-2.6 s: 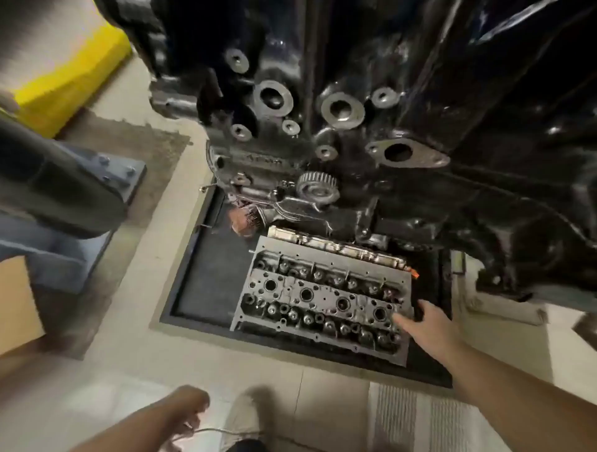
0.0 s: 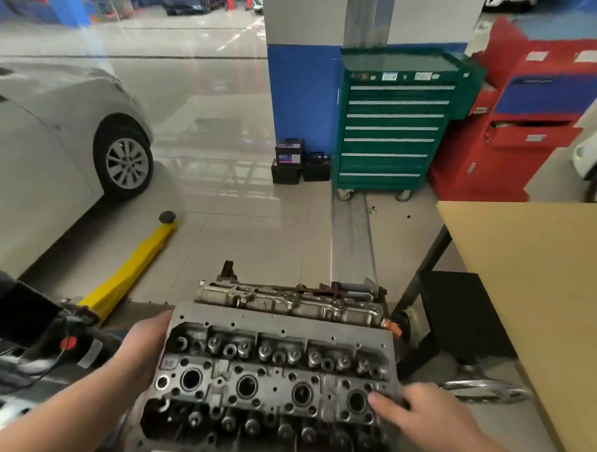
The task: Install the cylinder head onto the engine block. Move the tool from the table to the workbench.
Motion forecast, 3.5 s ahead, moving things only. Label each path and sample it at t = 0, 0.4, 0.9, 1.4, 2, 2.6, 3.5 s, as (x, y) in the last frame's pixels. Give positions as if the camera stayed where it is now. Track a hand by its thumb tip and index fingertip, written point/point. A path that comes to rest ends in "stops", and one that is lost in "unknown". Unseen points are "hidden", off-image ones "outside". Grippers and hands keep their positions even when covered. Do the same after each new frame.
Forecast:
grey metal cylinder head: hidden (264, 318) (267, 318) (268, 295) stops

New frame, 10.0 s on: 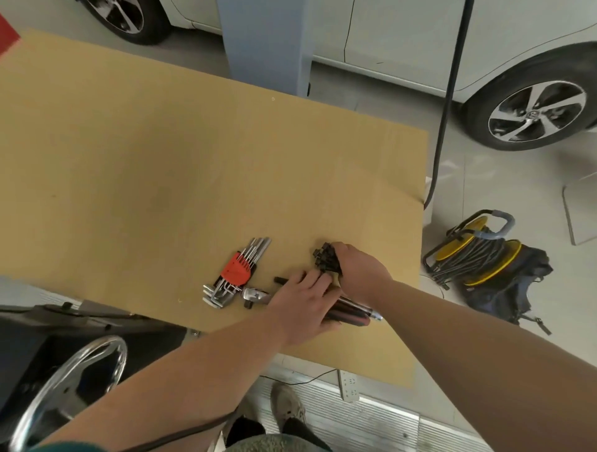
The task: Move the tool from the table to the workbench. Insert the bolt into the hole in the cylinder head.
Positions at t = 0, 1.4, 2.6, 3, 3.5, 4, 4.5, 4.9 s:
long dark bolt: hidden hidden (363, 252) (361, 254) (347, 282) outside hidden hidden
long dark bolt: hidden hidden (387, 274) (385, 276) (361, 314) outside outside outside
left hand: (340, 323)/(330, 290) (323, 299)/(313, 286) (322, 297)/(324, 284) (316, 301)/(318, 286) (319, 294)/(317, 269) outside unknown
right hand: (346, 274)/(333, 246) (348, 258)/(341, 252) (381, 254)/(371, 249) (379, 259)/(369, 253) (347, 281)/(336, 268) outside outside outside

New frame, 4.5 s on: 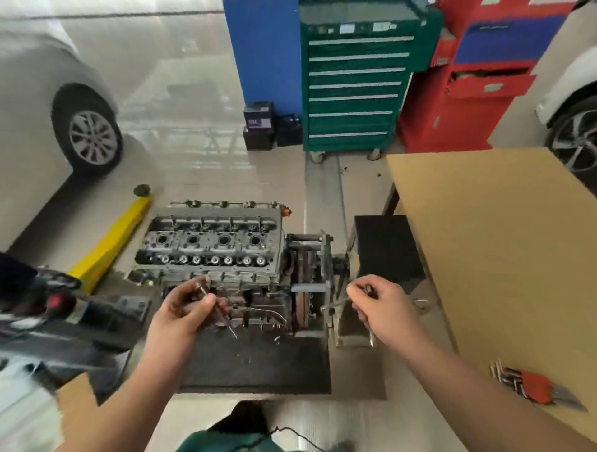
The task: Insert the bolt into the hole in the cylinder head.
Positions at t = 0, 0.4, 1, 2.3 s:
long dark bolt: (216, 308) (142, 227) (152, 214) (148, 215)
long dark bolt: (370, 315) (286, 218) (279, 215) (278, 220)
left hand: (210, 299)/(203, 282) (135, 217)/(132, 208) (151, 207)/(151, 200) (148, 218)/(147, 209)
right hand: (349, 284)/(346, 285) (275, 214)/(273, 210) (273, 215)/(273, 217) (273, 222)/(270, 219)

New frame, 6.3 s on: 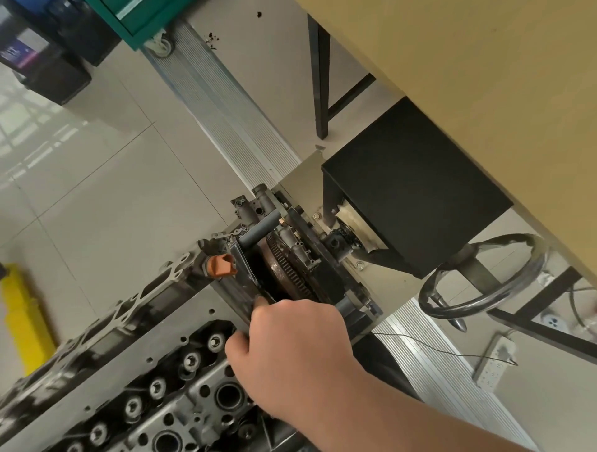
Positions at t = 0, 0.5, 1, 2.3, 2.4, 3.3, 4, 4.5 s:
grey metal cylinder head: (140, 410) (130, 425) (158, 422) outside outside (138, 450) (146, 438) (175, 400)
right hand: (236, 328)/(273, 351) (221, 323)/(260, 337) (226, 322)/(263, 331) outside outside outside (200, 337)/(219, 297) (243, 376)/(274, 344)

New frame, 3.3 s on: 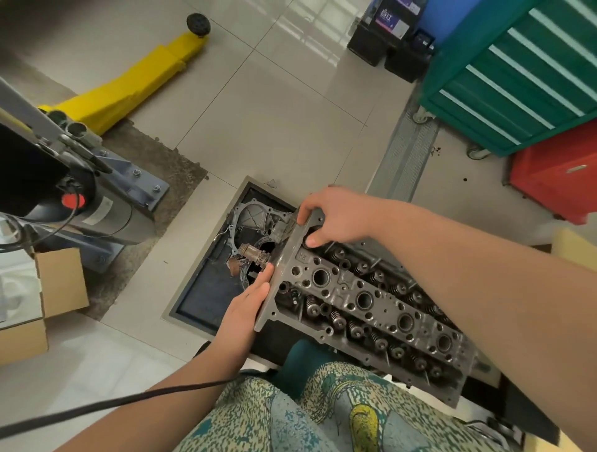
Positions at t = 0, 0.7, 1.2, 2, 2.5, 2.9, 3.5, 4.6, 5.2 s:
left hand: (267, 278)/(273, 261) (291, 271)/(288, 262) (270, 304)/(286, 288) (266, 302)/(288, 284) (316, 226)/(303, 205) (313, 231)/(328, 224) (313, 234)/(322, 227) (320, 232)/(317, 228) (321, 228)/(322, 218)
right hand: (304, 239)/(297, 220) (514, 333)/(529, 331) (447, 350)/(430, 349) (452, 350)/(429, 345) (500, 331)/(503, 331) (466, 314)/(458, 318) (467, 313)/(454, 321) (461, 319)/(462, 330) (479, 337)/(488, 331)

